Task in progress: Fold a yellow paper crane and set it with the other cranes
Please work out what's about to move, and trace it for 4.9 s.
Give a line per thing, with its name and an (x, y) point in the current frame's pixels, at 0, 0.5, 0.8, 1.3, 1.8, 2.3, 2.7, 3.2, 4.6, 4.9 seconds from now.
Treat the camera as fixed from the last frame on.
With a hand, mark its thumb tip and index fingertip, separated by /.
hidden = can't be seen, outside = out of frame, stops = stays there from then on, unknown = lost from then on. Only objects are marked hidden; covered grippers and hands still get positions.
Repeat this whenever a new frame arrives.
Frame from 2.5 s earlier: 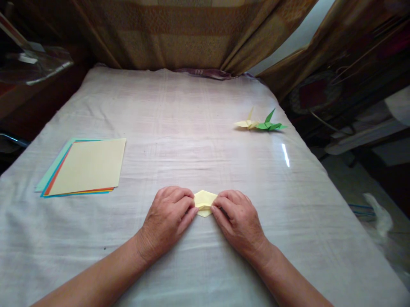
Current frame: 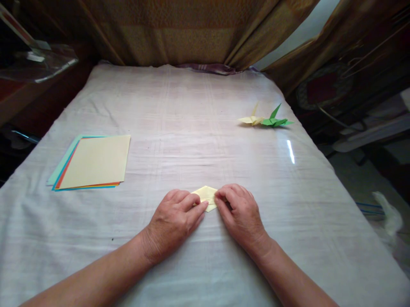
left hand: (205, 213)/(209, 205) (204, 213)/(209, 206) (197, 215)/(204, 207) (191, 216)/(197, 208) (191, 216)/(198, 208) (189, 216)/(197, 209) (200, 233)/(203, 216) (210, 213)/(210, 194) (202, 210)/(202, 209) (203, 206)/(201, 208)
right hand: (218, 197)/(217, 201) (218, 198)/(219, 202) (221, 197)/(221, 200) (221, 197)/(220, 199) (217, 223)/(211, 200) (234, 220)/(225, 199) (228, 207)/(225, 201) (216, 239)/(210, 238) (217, 207)/(213, 209) (217, 206)/(216, 212)

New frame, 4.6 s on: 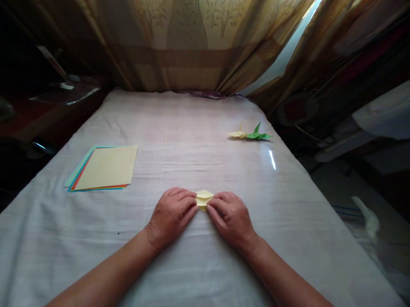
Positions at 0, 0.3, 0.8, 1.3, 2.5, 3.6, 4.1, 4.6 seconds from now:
left hand: (197, 206)/(198, 207) (198, 203)/(196, 206) (197, 205)/(196, 206) (197, 206)/(197, 209) (196, 207)/(203, 206) stops
right hand: (210, 204)/(207, 207) (210, 203)/(209, 209) (210, 203)/(209, 206) (208, 205)/(208, 209) (208, 202)/(208, 204) (210, 202)/(215, 192) stops

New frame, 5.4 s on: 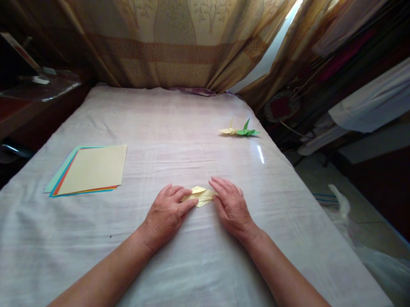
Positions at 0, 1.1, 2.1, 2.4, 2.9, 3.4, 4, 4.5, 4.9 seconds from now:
partly folded yellow origami paper: (202, 196) (197, 196) (201, 195) (211, 195) (211, 193) (210, 197) (208, 205) (204, 199) (194, 201)
left hand: (192, 206)/(200, 202) (192, 223)/(196, 202) (192, 205)/(193, 191) (203, 204)/(206, 191) (198, 193)/(198, 192) (201, 201)/(201, 199) (203, 205)/(197, 203) (188, 192)/(186, 181) (183, 208)/(190, 195)
right hand: (215, 195)/(207, 182) (199, 215)/(197, 193) (210, 204)/(207, 188) (219, 198)/(220, 186) (225, 199)/(229, 180) (224, 201)/(222, 187) (215, 206)/(211, 198) (205, 192)/(199, 185) (192, 192)/(190, 192)

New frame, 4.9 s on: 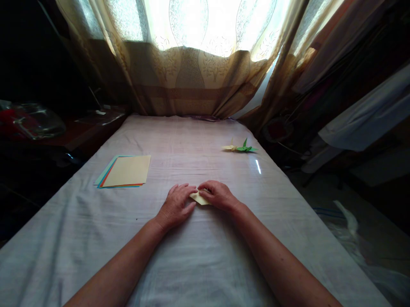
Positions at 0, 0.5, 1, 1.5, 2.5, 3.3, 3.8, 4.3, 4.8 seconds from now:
left hand: (191, 204)/(197, 193) (196, 204)/(199, 197) (200, 206)/(201, 205) (200, 207)/(203, 208) (201, 203)/(198, 207) (200, 202)/(197, 206) (200, 202)/(197, 204) (200, 202)/(198, 201) (195, 203)/(197, 201)
right hand: (199, 192)/(197, 192) (209, 204)/(207, 197) (210, 205)/(207, 203) (210, 206)/(207, 206) (208, 201)/(209, 206) (209, 201)/(210, 204) (208, 201)/(209, 204) (207, 200)/(209, 200) (212, 200)/(211, 203)

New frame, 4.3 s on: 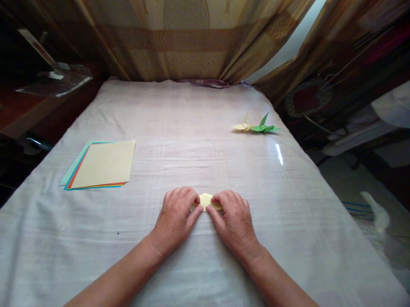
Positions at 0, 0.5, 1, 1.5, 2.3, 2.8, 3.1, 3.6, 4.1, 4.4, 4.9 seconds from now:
left hand: (201, 207)/(199, 206) (195, 209)/(197, 207) (191, 209)/(196, 206) (198, 211)/(198, 206) (197, 210)/(200, 206) (200, 207)/(198, 208) (199, 206)/(198, 207) (200, 203)/(197, 205) (199, 202)/(198, 203) (195, 202)/(197, 204) (203, 203)/(199, 201)
right hand: (210, 205)/(212, 204) (217, 205)/(215, 209) (218, 208)/(214, 208) (226, 203)/(219, 198) (213, 215)/(209, 212) (211, 210)/(212, 212) (213, 205)/(214, 211) (214, 203)/(215, 208) (216, 204)/(214, 206) (218, 204)/(215, 207) (210, 202)/(214, 206)

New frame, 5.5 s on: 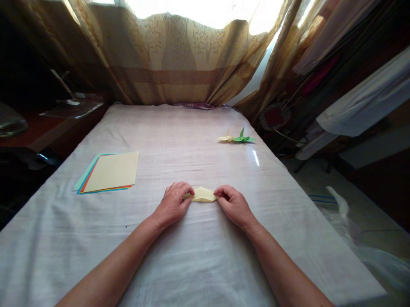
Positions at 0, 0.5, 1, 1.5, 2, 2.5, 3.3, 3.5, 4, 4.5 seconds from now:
left hand: (189, 198)/(193, 197) (198, 206)/(198, 203) (205, 220)/(200, 200) (190, 208)/(198, 205) (198, 209)/(198, 207) (196, 204)/(194, 207) (195, 205)/(197, 206) (195, 206)/(196, 207) (196, 203)/(195, 206) (193, 201)/(194, 201)
right hand: (221, 197)/(214, 196) (218, 195)/(214, 196) (211, 207)/(207, 209) (205, 204)/(201, 201) (205, 205)/(202, 206) (205, 199)/(202, 201) (211, 201)/(208, 198) (210, 202)/(208, 201) (202, 201)/(202, 203) (204, 198)/(202, 201)

